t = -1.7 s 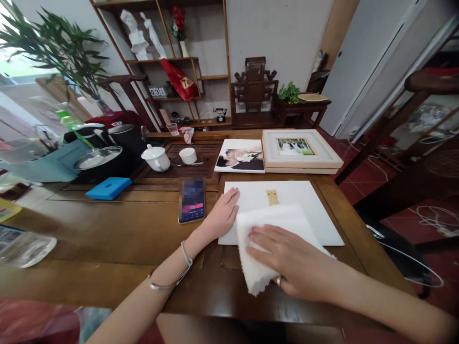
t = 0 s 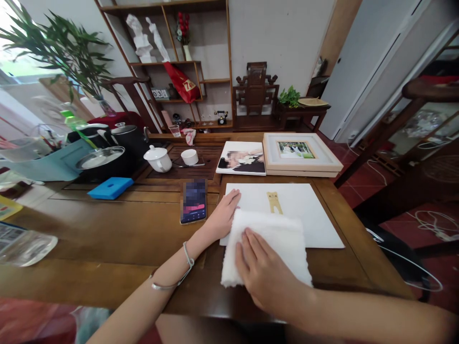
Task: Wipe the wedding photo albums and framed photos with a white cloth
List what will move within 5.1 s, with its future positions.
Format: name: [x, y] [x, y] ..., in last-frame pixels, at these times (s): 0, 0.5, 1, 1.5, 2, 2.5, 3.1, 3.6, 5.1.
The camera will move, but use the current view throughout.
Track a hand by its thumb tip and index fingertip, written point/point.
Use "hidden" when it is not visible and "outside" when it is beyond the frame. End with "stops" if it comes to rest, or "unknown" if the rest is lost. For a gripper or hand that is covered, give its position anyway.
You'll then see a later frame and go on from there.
white cloth: [267, 248] [273, 245] [253, 187] [290, 191] [289, 196] [306, 228] [303, 193] [306, 207] [314, 199]
right hand: [248, 269]/[238, 240] [269, 263]/[248, 246] [247, 193]/[239, 193] [299, 205]/[275, 194] [284, 213]/[268, 193] [322, 252]/[286, 227] [302, 212]/[285, 196] [311, 224]/[291, 212] [305, 213]/[290, 195]

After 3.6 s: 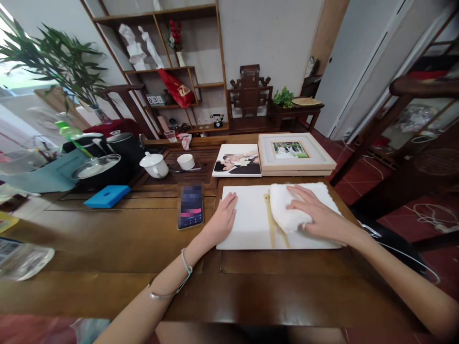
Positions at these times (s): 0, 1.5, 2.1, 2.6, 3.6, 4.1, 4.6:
white cloth: [301, 206] [308, 198] [313, 247] [272, 193] [300, 209] [268, 237] [261, 238]
right hand: [306, 224]/[287, 212] [300, 213]/[286, 196] [339, 272]/[292, 253] [277, 206]/[265, 191] [292, 228]/[276, 208] [256, 260]/[241, 232] [242, 260]/[234, 230]

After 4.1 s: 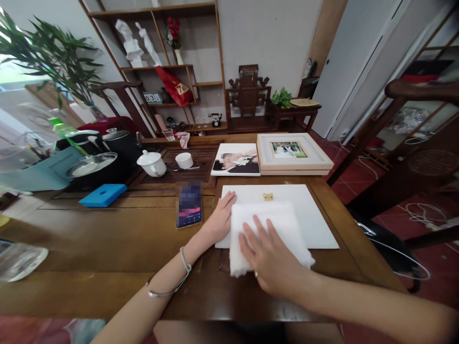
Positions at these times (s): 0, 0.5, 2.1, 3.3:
white cloth: [268, 235] [261, 236] [302, 205] [368, 189]
large dark wedding photo panel with white back: [273, 216] [273, 216] [273, 212] [287, 191]
left hand: [234, 211]/[240, 196] [233, 209]/[239, 196] [232, 201]/[228, 199] [256, 215]/[241, 196]
right hand: [256, 258]/[240, 231] [242, 258]/[234, 229] [312, 231]/[288, 211] [333, 205]/[333, 181]

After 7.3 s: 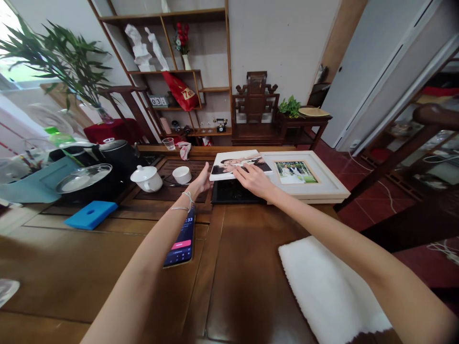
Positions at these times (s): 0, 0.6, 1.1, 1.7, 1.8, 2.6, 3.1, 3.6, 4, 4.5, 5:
white cloth: [331, 290] [331, 290] [331, 290] [331, 290] [331, 290] [331, 290] [325, 247] [316, 222] [331, 213] [289, 233] [312, 218]
small white wedding album with couple portrait: [240, 164] [236, 174] stops
framed photo of couple on green lawn: [296, 172] [296, 172] [296, 172] [299, 172] [300, 172] [269, 270] [243, 286] [277, 306] [272, 284] [271, 281] [270, 273]
left hand: [215, 161]/[222, 171] [223, 167]/[222, 171] [225, 165]/[224, 164] [271, 178]/[262, 175] [271, 178]/[263, 175] [212, 276]/[208, 249] [192, 311]/[194, 279] [234, 309]/[228, 269] [232, 252]/[223, 230] [227, 238]/[239, 222] [230, 240]/[238, 222]
right hand: [240, 176]/[232, 171] [238, 192]/[227, 183] [307, 169]/[303, 160] [326, 177]/[332, 178] [328, 175]/[333, 177] [364, 306]/[337, 265] [356, 284]/[340, 256] [342, 238]/[315, 224] [343, 244]/[333, 218] [306, 265]/[279, 245] [322, 249]/[303, 227]

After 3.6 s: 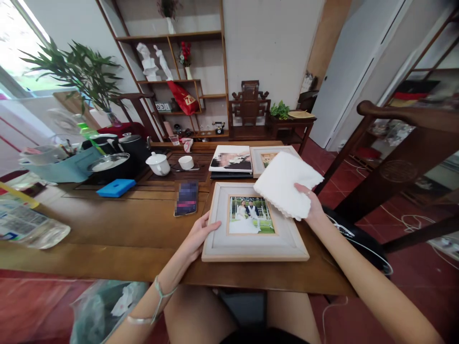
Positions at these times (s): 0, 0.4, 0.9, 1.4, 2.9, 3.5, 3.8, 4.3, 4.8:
white cloth: [287, 183] [295, 175] [269, 195] [284, 181] [279, 188] [279, 189] [282, 182] stops
framed photo of couple on green lawn: [251, 216] [251, 216] [251, 216] [251, 213] [255, 206] stops
left hand: [225, 222]/[222, 211] [225, 201]/[219, 190] [222, 195]/[231, 185] [224, 198]/[230, 187] [225, 198]/[234, 191] [231, 205]/[236, 192] stops
right hand: [296, 182]/[283, 181] [296, 185]/[293, 173] [277, 208]/[258, 196] [286, 194]/[273, 179] [283, 198]/[269, 185] [283, 201]/[268, 188] [285, 194]/[273, 180] [280, 196]/[270, 186] [275, 188]/[266, 179]

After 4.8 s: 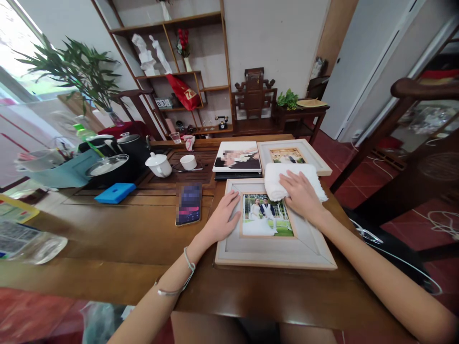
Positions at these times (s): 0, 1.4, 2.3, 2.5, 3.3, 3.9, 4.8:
white cloth: [293, 182] [283, 237] [289, 237] [310, 209] [263, 247] [270, 209] [280, 209]
left hand: [240, 211]/[244, 196] [236, 209]/[244, 196] [235, 209]/[243, 196] [235, 209]/[244, 196] [232, 204]/[242, 196] [233, 206]/[243, 195] [236, 206]/[243, 197]
right hand: [290, 191]/[279, 180] [287, 255]/[261, 237] [295, 259]/[267, 237] [310, 231]/[290, 218] [245, 264]/[235, 243] [265, 227]/[247, 214] [281, 219]/[262, 217]

